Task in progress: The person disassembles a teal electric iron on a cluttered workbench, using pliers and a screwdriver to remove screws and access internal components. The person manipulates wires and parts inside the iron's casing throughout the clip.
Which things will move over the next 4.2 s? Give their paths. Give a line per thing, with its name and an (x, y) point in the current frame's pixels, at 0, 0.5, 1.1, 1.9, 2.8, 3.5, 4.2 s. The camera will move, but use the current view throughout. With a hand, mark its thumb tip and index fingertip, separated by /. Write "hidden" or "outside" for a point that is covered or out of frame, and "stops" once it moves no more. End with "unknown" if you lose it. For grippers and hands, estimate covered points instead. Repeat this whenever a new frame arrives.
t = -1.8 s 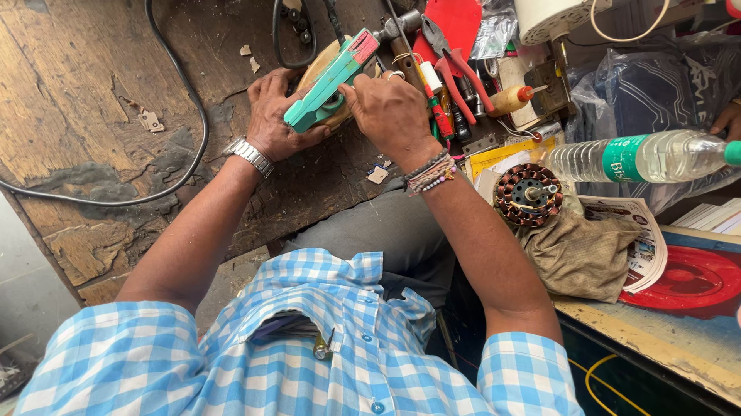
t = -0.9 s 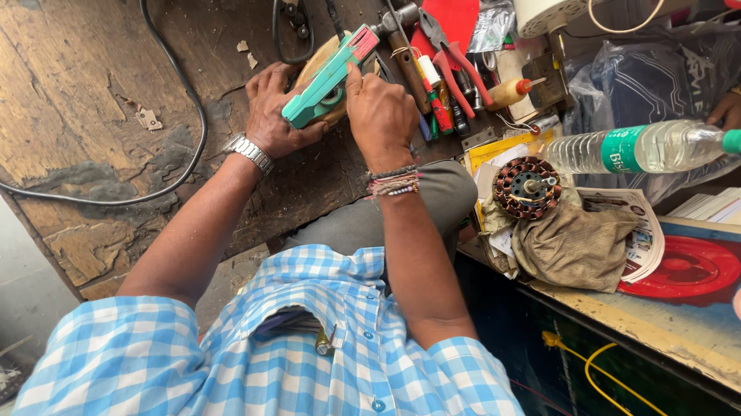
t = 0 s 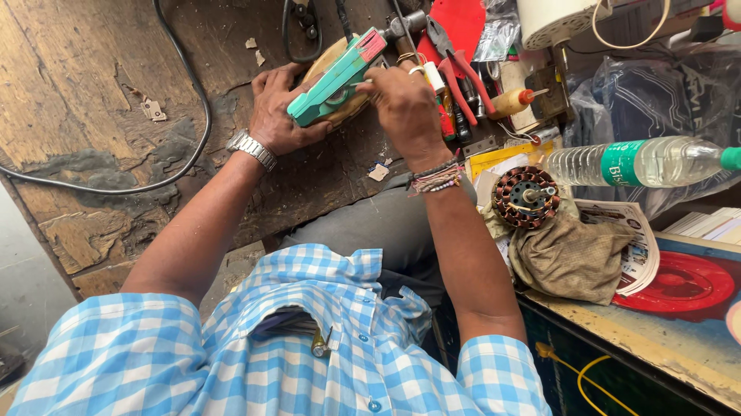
right hand: (359, 86)/(370, 74) (346, 89)/(357, 73) (338, 84)/(369, 92) (331, 91)/(368, 101) (330, 92)/(364, 107) (373, 88)/(365, 83) (346, 92)/(365, 93)

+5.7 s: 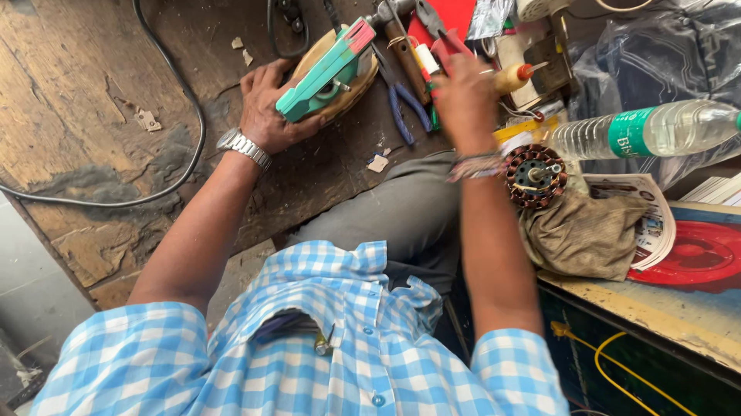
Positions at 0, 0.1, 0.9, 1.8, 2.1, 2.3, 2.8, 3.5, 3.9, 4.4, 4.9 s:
red-handled pliers: (441, 38) (443, 41) (442, 62) (394, 111) (391, 118) (390, 119) (377, 125) (452, 111) (434, 59) (443, 67) (443, 67)
left hand: (319, 123)/(315, 73) (318, 124)/(314, 70) (317, 124)/(313, 72) (319, 126)/(315, 74) (318, 126)/(315, 75) (318, 127)/(315, 76) (318, 125)/(313, 76) (316, 128)/(309, 77) (312, 130)/(287, 55) (314, 129)/(285, 54) (314, 131)/(290, 62)
right hand: (426, 78)/(450, 53) (447, 84)/(461, 59) (461, 85)/(465, 69) (440, 141)/(452, 121) (428, 151)/(434, 146) (426, 154)/(429, 146) (407, 168)/(413, 157) (454, 156)/(460, 123) (410, 95)/(421, 72) (322, 107)/(328, 84) (332, 91)/(338, 86)

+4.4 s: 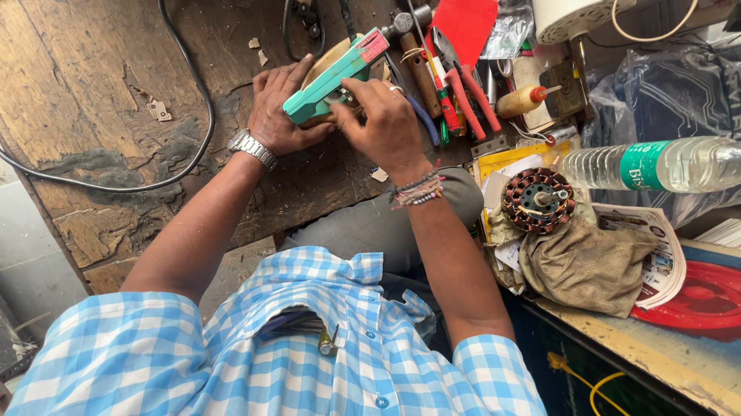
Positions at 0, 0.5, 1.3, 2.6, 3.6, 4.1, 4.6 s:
teal electric iron: (336, 79) (337, 80) (338, 81) (356, 57) (363, 68) (340, 84) (345, 80)
small steel wrench: hidden hidden (411, 106) hidden hidden (422, 96) (394, 105)
left hand: (328, 129)/(307, 54) (329, 131)/(311, 62) (309, 65)/(292, 49) (339, 53)/(337, 45) (361, 82)/(356, 54) (321, 25)/(318, 50) (327, 114)/(311, 79)
right hand: (339, 107)/(347, 85) (350, 93)/(356, 88) (426, 93)/(422, 98) (406, 115)/(395, 86) (409, 99)/(402, 87) (422, 97)/(417, 86) (403, 113)/(406, 102)

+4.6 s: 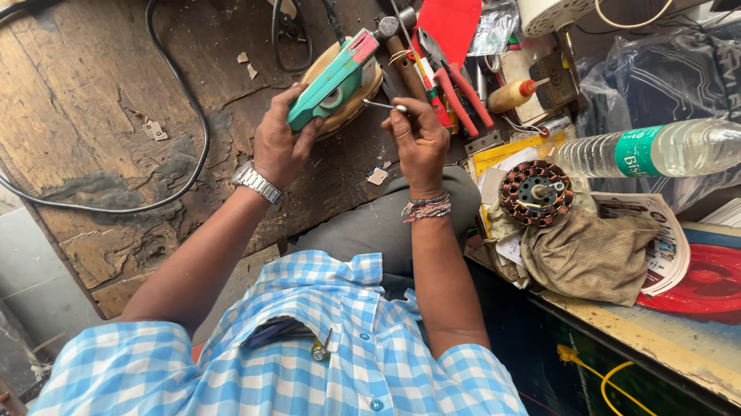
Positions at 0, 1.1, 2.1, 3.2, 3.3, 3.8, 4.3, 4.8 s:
small steel wrench: (384, 105) (367, 106) hidden (335, 109) stops
left hand: (320, 117)/(302, 85) (335, 139)/(311, 70) (339, 127)/(333, 79) (340, 133)/(333, 81) (334, 133)/(333, 80) (335, 133)/(336, 80) (341, 126)/(336, 78) (333, 128)/(335, 82)
right hand: (394, 112)/(397, 101) (375, 121)/(365, 105) (368, 88)/(360, 75) (320, 135)/(342, 137) (319, 138)/(338, 142) (315, 140)/(341, 144) (305, 140)/(336, 143) (322, 127)/(317, 146)

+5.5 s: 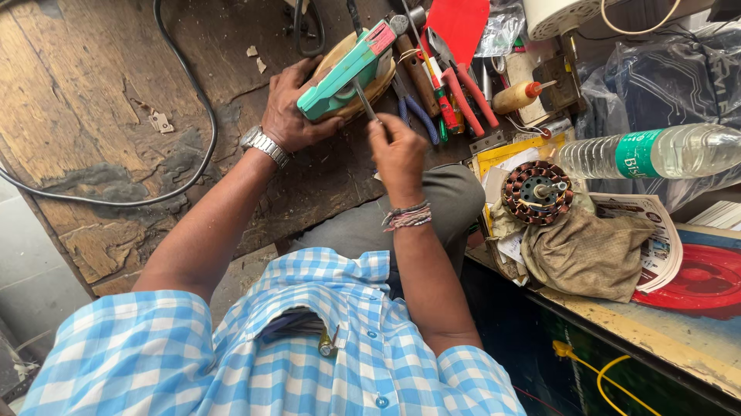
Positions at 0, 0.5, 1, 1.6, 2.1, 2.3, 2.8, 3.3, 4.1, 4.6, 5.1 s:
small steel wrench: (366, 104) (353, 102) (339, 104) (334, 106) (341, 108) (365, 106) (375, 89) (367, 94) (354, 96) (338, 104) (337, 102)
left hand: (338, 126)/(331, 65) (340, 123)/(333, 66) (337, 123)/(335, 73) (343, 129)/(335, 77) (338, 125)/(335, 76) (337, 128)/(335, 77) (339, 127)/(334, 73) (340, 125)/(335, 79) stops
right hand: (373, 121)/(372, 118) (347, 125)/(346, 115) (329, 123)/(329, 107) (316, 130)/(324, 115) (335, 126)/(342, 118) (378, 114)/(383, 102) (378, 95)/(371, 89) (375, 114)/(369, 106) (364, 115)/(358, 92) (329, 122)/(337, 105) (330, 125)/(339, 104)

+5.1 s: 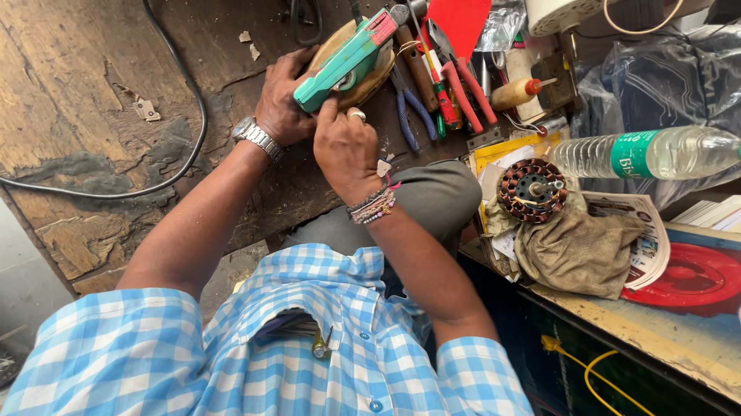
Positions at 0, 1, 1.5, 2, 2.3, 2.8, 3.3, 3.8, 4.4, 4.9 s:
teal electric iron: (346, 64) (347, 59) (345, 61) (344, 63) (347, 58) (360, 50) (358, 53) (326, 41) (334, 38) (328, 39)
small steel wrench: (333, 92) (325, 103) (329, 94) (333, 101) (393, 89) (467, 64) (454, 40) stops
left hand: (338, 108)/(335, 67) (331, 114)/(335, 64) (328, 109)/(339, 74) (327, 112)/(335, 70) (332, 112)/(330, 63) (334, 86)/(330, 25) (346, 74)/(346, 21) (314, 50)/(304, 12) (337, 48)/(323, 4) (345, 41)/(309, 10)
right hand: (325, 116)/(336, 94) (313, 109)/(314, 121) (322, 103)/(317, 119) (331, 100)/(331, 112) (388, 91)/(391, 100) (466, 56)/(475, 54) (447, 104)/(453, 107) (435, 122)/(450, 111) (434, 114)/(450, 98) (471, 106)/(475, 98)

